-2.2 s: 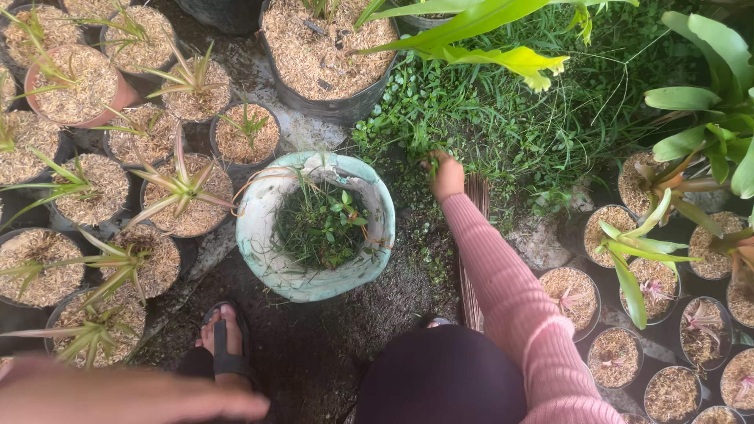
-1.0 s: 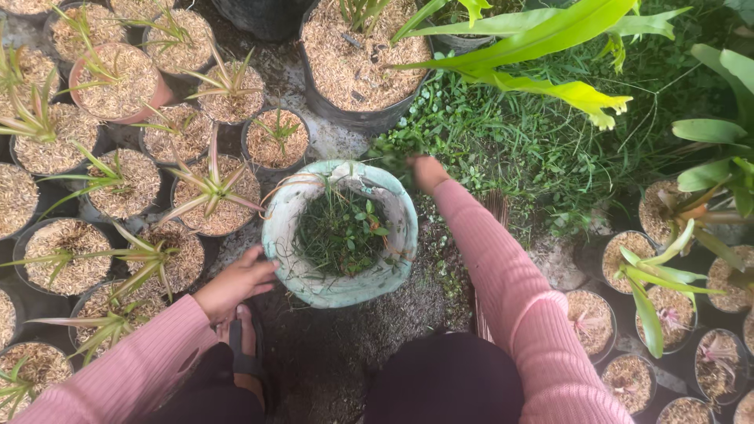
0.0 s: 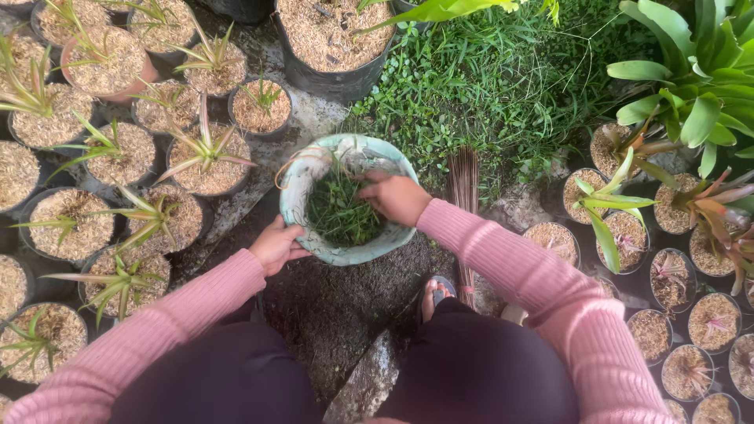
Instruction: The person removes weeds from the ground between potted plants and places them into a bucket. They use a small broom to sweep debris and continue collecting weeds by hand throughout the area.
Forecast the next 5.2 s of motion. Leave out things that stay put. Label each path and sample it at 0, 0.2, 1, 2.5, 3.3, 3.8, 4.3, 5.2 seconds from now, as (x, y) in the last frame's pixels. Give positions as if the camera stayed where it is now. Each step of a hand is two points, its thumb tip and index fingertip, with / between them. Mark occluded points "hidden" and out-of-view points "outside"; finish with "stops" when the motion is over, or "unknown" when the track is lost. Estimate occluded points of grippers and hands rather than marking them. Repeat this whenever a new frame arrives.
small brown stick broom: (464, 218) (464, 218) (467, 226) (499, 201) (495, 217) (573, 232) (455, 204) (455, 204)
small black pot with pink seedling: (550, 247) (550, 247) (550, 247) (550, 247) (507, 261) (559, 273) (566, 277) (566, 277)
left hand: (302, 228)/(300, 214) (297, 225)/(298, 218) outside (236, 309)/(267, 291) (332, 336)/(350, 320) (309, 354)/(324, 338) (321, 362)/(338, 346) (319, 384)/(328, 341)
right hand: (376, 191)/(353, 187) (401, 192)/(395, 176) (471, 261)/(466, 253) (498, 268)/(517, 250) (500, 272)/(520, 254) (572, 286)/(594, 259) (488, 244)/(501, 229) (497, 233)/(495, 215)

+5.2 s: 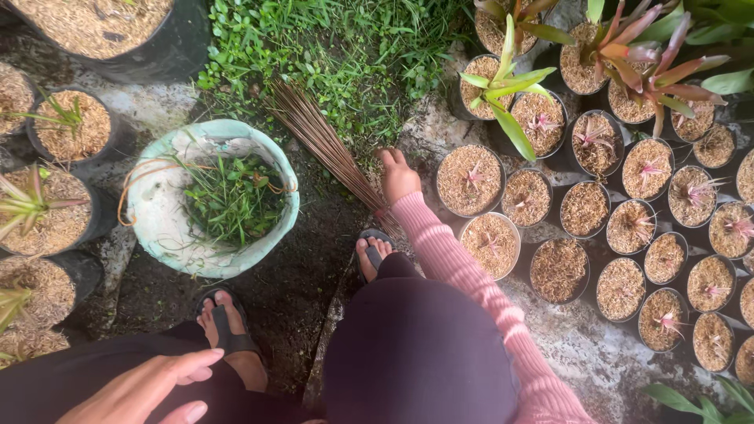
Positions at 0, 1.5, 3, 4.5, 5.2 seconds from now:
pale turquoise bucket: (212, 199) (212, 199) (79, 291) (66, 302) outside
small brown stick broom: (335, 155) (379, 235) (304, 231) (300, 125) (229, 239)
left hand: (202, 404)/(211, 355) (127, 272)/(136, 256) (28, 370)/(24, 340) (25, 389)/(17, 359) outside
right hand: (387, 170)/(379, 152) (429, 218)/(427, 200) (368, 218)/(361, 204) (358, 140)/(360, 115) (280, 238)/(282, 214)

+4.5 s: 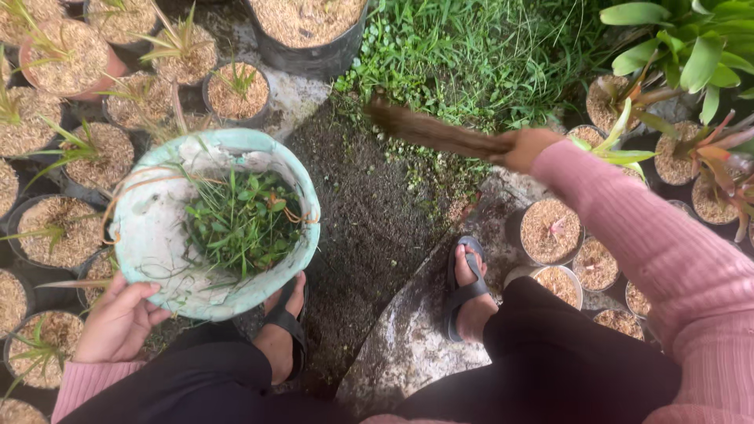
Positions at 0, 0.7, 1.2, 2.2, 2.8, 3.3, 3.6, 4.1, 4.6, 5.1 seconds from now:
pale turquoise bucket: (217, 224) (152, 191) (142, 193) (218, 218) (276, 238) (273, 226) (264, 230) (260, 229) (258, 228) (253, 227)
small brown stick broom: (445, 135) (350, 215) (389, 151) (466, 149) (467, 119) (434, 137) stops
small bunch of weed sprigs: hidden hidden hidden hidden hidden hidden (386, 151) (344, 145) (341, 142) (332, 166)
left hand: (153, 286)/(152, 261) (111, 283)/(103, 247) (106, 283)/(98, 250) (158, 280)/(155, 257) (215, 276)/(218, 255) (216, 272)/(216, 248) (210, 279)/(210, 257) (207, 280)/(206, 259) stops
right hand: (489, 160)/(491, 141) (387, 227)/(389, 208) (430, 181)/(436, 167) (509, 184)/(518, 171) (492, 180)/(501, 166) (404, 168)/(405, 151) (384, 156)/(387, 153) (338, 147)/(346, 143) (337, 145)/(342, 140) (327, 169)/(333, 168)

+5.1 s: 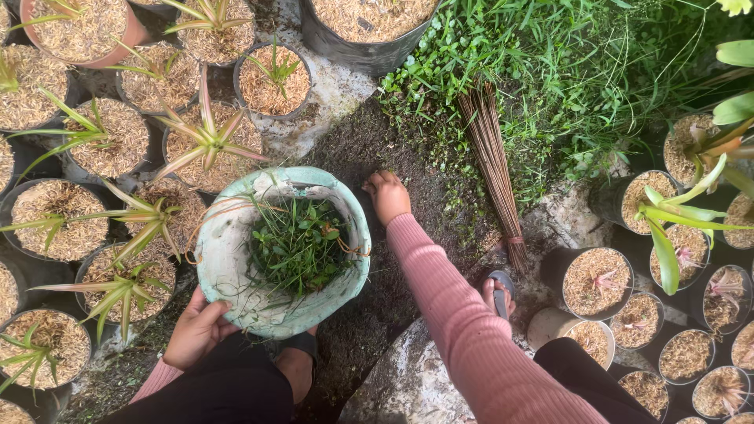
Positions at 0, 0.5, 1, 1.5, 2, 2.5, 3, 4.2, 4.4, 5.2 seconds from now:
pale turquoise bucket: (283, 252) (284, 251) (283, 249) (283, 247) (285, 247) (283, 249) (326, 230) (363, 210) stops
small bunch of weed sprigs: (370, 183) (432, 164) (415, 201) (405, 184) (392, 167) (424, 167) (453, 175) (462, 199) (458, 197) (460, 213)
left hand: (225, 304)/(224, 279) (226, 302)/(225, 278) (226, 300)/(226, 276) (228, 301)/(227, 276) (228, 301)/(228, 277) (226, 302)/(225, 278) (271, 271)/(271, 247) (325, 297)/(314, 285) (321, 304)/(320, 282) (322, 292)/(310, 283)
right hand: (365, 185)/(370, 184) (434, 165)/(437, 159) (419, 203)/(420, 202) (408, 185)/(411, 183) (392, 175)/(397, 169) (426, 172)/(431, 163) (450, 168)/(450, 165) (461, 203)/(464, 196) (457, 198)/(464, 193) (456, 217)/(462, 209)

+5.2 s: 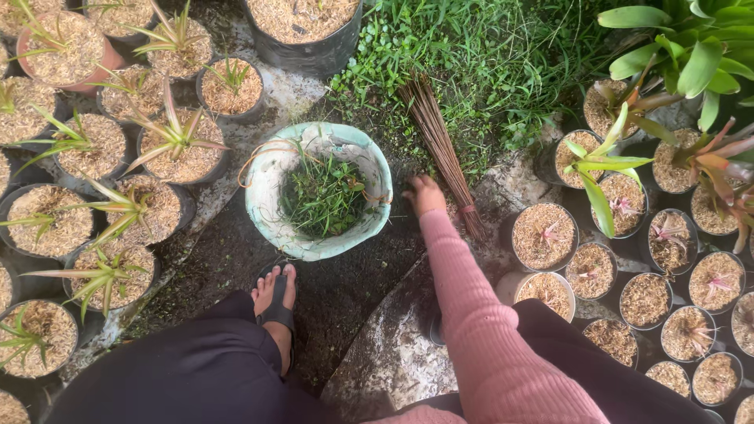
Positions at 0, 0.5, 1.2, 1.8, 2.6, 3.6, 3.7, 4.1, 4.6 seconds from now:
small bunch of weed sprigs: (411, 186) (409, 176) (411, 179) (415, 185) (422, 189) (414, 208) (413, 206) (406, 201) (364, 158)
left hand: (289, 270)/(279, 266) (288, 267)/(276, 264) (290, 265)/(277, 262) (291, 266)/(277, 264) (292, 267)/(279, 263) (293, 268)/(283, 262) (292, 273)/(286, 264) (291, 273)/(285, 262) (312, 294)/(316, 273)
right hand: (408, 190)/(413, 182) (408, 177)/(414, 175) (413, 178)/(416, 177) (412, 185)/(416, 184) (418, 195)/(426, 186) (410, 209)/(416, 204) (410, 207)/(415, 204) (405, 201)/(411, 197) (379, 163)/(360, 156)

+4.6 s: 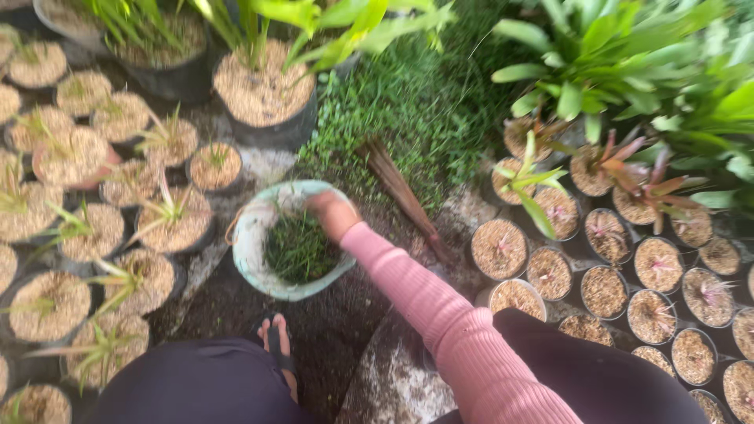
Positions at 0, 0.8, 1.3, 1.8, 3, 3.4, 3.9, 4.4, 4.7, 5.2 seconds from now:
pale turquoise bucket: (295, 240) (295, 240) (295, 240) (295, 240) (295, 240) (295, 240) (295, 240) (295, 240) (275, 230) (273, 205)
small brown stick broom: (404, 198) (404, 198) (404, 198) (404, 198) (404, 198) (404, 198) (404, 198) (379, 185) (386, 165) (405, 148)
left hand: (291, 338)/(291, 317) (458, 325)/(480, 328) (478, 348)/(498, 362) (386, 413)/(388, 393) (270, 356)/(250, 338) (270, 353)/(251, 337) (266, 351)/(249, 334) (266, 311)/(260, 310) (242, 275)/(243, 266) (236, 243)/(232, 232)
right hand: (326, 208)/(309, 205) (409, 198)/(396, 187) (465, 213)/(453, 198) (403, 184)/(397, 176) (376, 228)/(379, 223) (383, 212)/(382, 213) (348, 191)/(345, 189) (385, 212)/(395, 192) (407, 202)/(416, 184) (380, 171)/(370, 158)

